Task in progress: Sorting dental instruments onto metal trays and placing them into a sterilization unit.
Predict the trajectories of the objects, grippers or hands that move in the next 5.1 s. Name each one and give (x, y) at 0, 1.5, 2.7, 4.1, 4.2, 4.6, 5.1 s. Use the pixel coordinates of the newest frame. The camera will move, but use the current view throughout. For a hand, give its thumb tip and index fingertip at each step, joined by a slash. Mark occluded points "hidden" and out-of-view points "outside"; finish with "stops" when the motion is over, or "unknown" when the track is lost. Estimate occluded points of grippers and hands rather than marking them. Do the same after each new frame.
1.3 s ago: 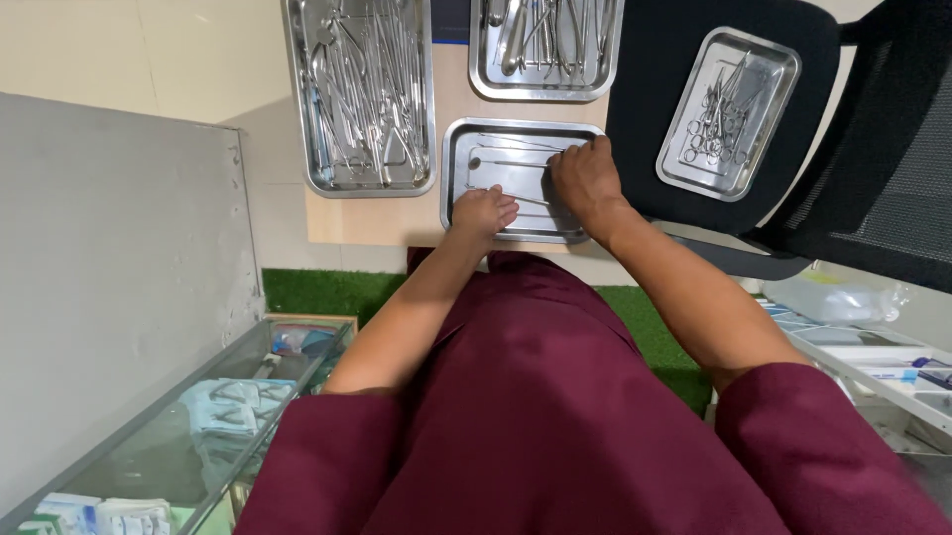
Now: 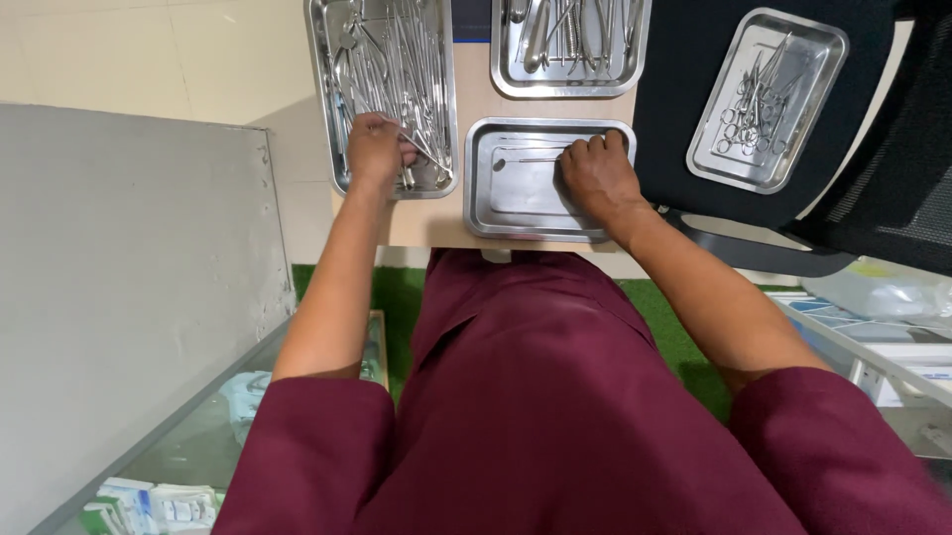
thin steel dental probe: (418, 147) (551, 186) (537, 181) hidden hidden hidden hidden
left hand: (393, 122)/(388, 118) (526, 196)/(526, 195) (407, 163)/(396, 162) (435, 157)/(427, 178) (451, 157)/(447, 164) (493, 170)/(498, 170) (487, 159)/(490, 155)
right hand: (575, 167)/(577, 161) (564, 189)/(563, 187) (550, 190)/(548, 179) (516, 158)/(486, 192) (519, 167)/(488, 206) (522, 164)/(493, 212) (492, 170)/(482, 217)

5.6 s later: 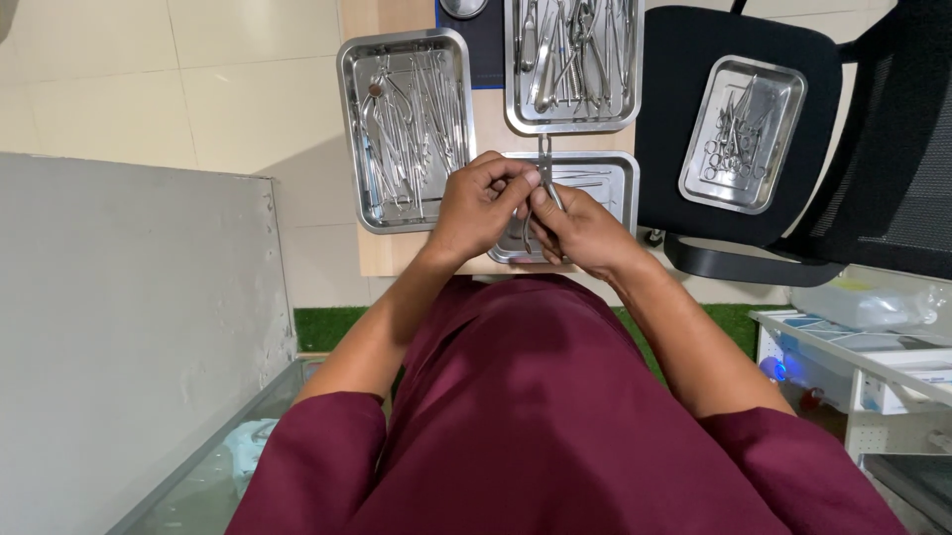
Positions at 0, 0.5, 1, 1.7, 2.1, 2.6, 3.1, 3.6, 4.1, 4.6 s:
steel dental extraction pliers: (544, 187) (535, 196) (520, 169) (529, 162) (529, 145) (573, 47) (573, 16) hidden hidden hidden
left hand: (535, 178)/(536, 179) (533, 183)/(534, 190) (515, 158)/(511, 171) (524, 152)/(520, 165) (518, 131)/(515, 141) (507, 91)/(511, 84) (447, 185)/(445, 181) (419, 183)/(416, 178) (414, 156)/(398, 150) (403, 150)/(404, 153)
right hand: (535, 189)/(523, 222) (523, 208)/(519, 230) (529, 213)/(536, 186) (543, 211)/(550, 184) (528, 191)/(545, 136) (537, 98)/(565, 62) (537, 55)/(573, 27) (501, 181)/(520, 170) (512, 203)/(531, 194) (521, 204)/(535, 195)

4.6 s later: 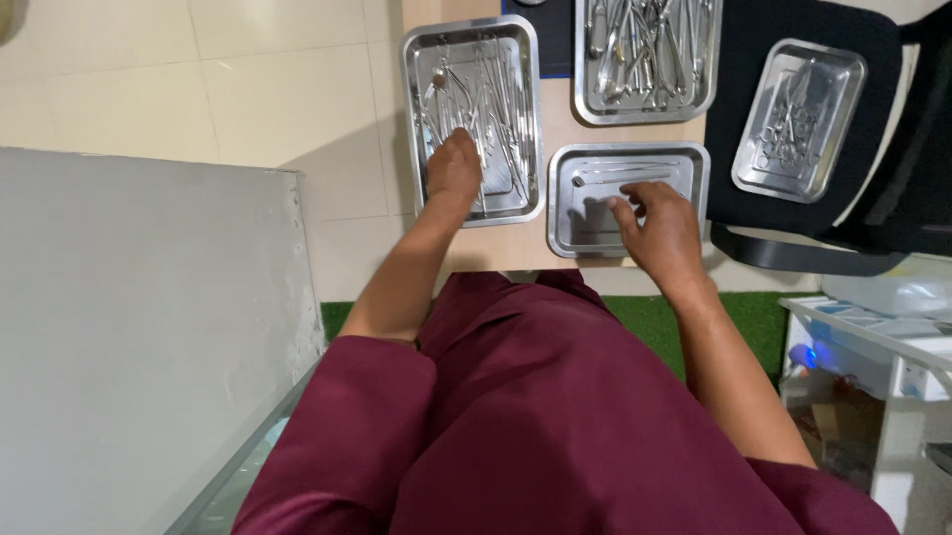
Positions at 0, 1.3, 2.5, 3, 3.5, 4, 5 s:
left hand: (464, 144)/(463, 147) (491, 185)/(488, 169) (445, 202)/(449, 192) (456, 206)/(467, 173) (445, 204)/(466, 177) (432, 191)/(434, 168) (411, 184)/(445, 145)
right hand: (612, 201)/(624, 192) (756, 166)/(747, 173) (585, 198)/(586, 192) (518, 210)/(490, 190) (501, 208)/(473, 182) (516, 198)/(490, 164) (482, 199)/(457, 160)

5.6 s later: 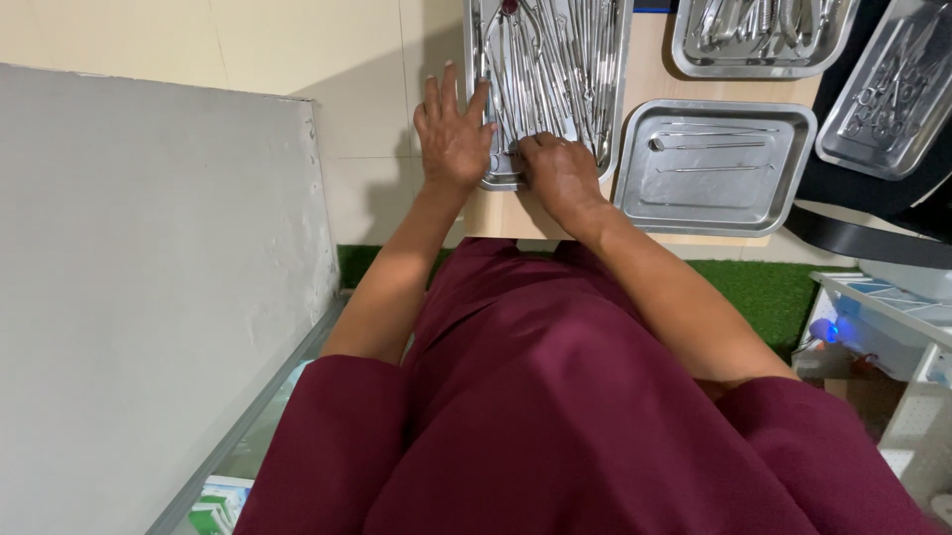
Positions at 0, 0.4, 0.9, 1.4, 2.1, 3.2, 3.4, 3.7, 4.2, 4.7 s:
ring-handled steel forceps: (503, 119) (503, 119) (517, 142) (522, 161) (622, 131) outside outside (924, 90) (915, 56) (914, 53)
left hand: (492, 128)/(481, 81) (490, 137)/(494, 121) (507, 167)/(498, 169) (524, 175)/(521, 177) (637, 142)/(644, 128) (951, 89)/(951, 64) outside (938, 116)/(928, 103) outside/(948, 89) outside
right hand: (521, 166)/(524, 154) (530, 170)/(532, 164) (525, 199)/(536, 172) (538, 187)/(546, 163) (641, 169)/(659, 163) outside outside (936, 96)/outside (912, 78)/(923, 80) (908, 93)/(923, 83)

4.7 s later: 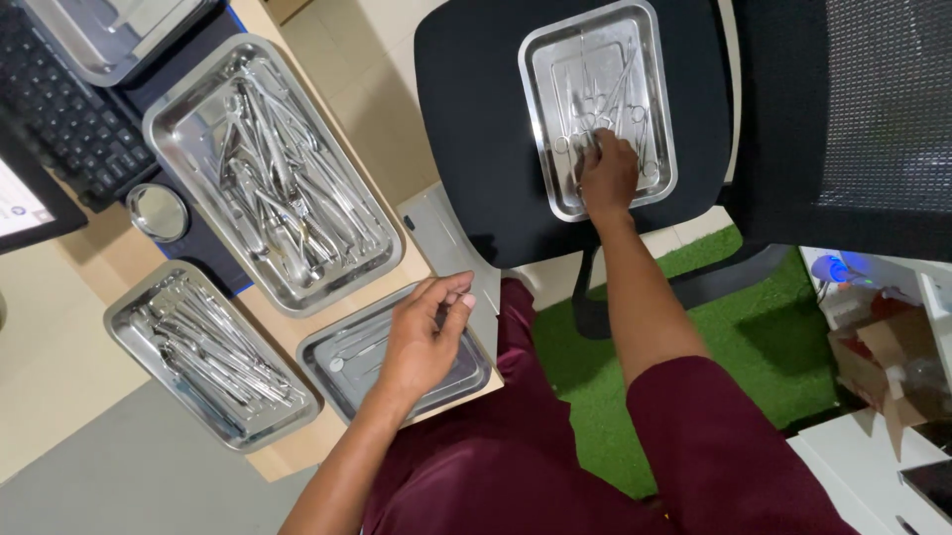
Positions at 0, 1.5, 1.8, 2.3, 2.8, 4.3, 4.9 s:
bunch of slim steel dental instruments: (213, 354) (201, 343) (200, 343) (205, 340) (211, 337) stops
left hand: (470, 299)/(470, 276) (258, 406)/(218, 376) (243, 427)/(194, 392) (239, 417)/(203, 384) (245, 413)/(228, 388) (253, 410)/(247, 372) (241, 410)/(232, 373)
right hand: (590, 150)/(597, 134) (244, 435)/(193, 396) (238, 416)/(203, 392) (231, 422)/(209, 397) (244, 442)/(226, 422) (275, 451)/(257, 436) (274, 444)/(253, 424)

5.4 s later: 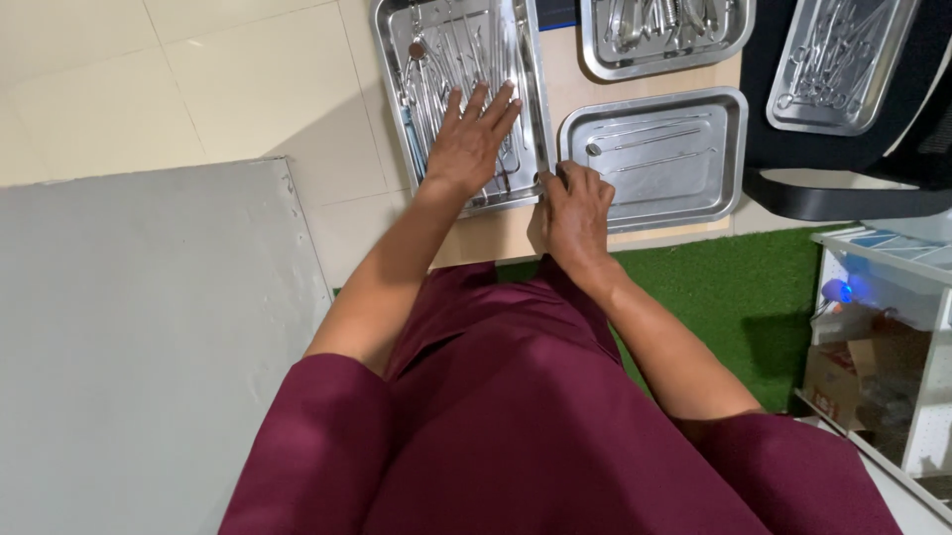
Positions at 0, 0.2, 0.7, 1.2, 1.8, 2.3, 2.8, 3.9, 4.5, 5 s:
left hand: (470, 143)/(518, 98) (481, 144)/(518, 99) (481, 141)/(527, 102) (487, 162)/(520, 119) (475, 161)/(457, 117) (466, 161)/(464, 118) (456, 167)/(439, 128) (451, 173)/(432, 130) (438, 175)/(465, 139) (423, 180)/(436, 140)
right hand: (551, 201)/(543, 175) (549, 205)/(543, 181) (556, 208)/(548, 183) (551, 206)/(544, 183) (508, 158)/(488, 113) (501, 172)/(483, 108) (506, 145)/(486, 105) (505, 150)/(481, 113) (509, 155)/(479, 112) (505, 157)/(469, 120)

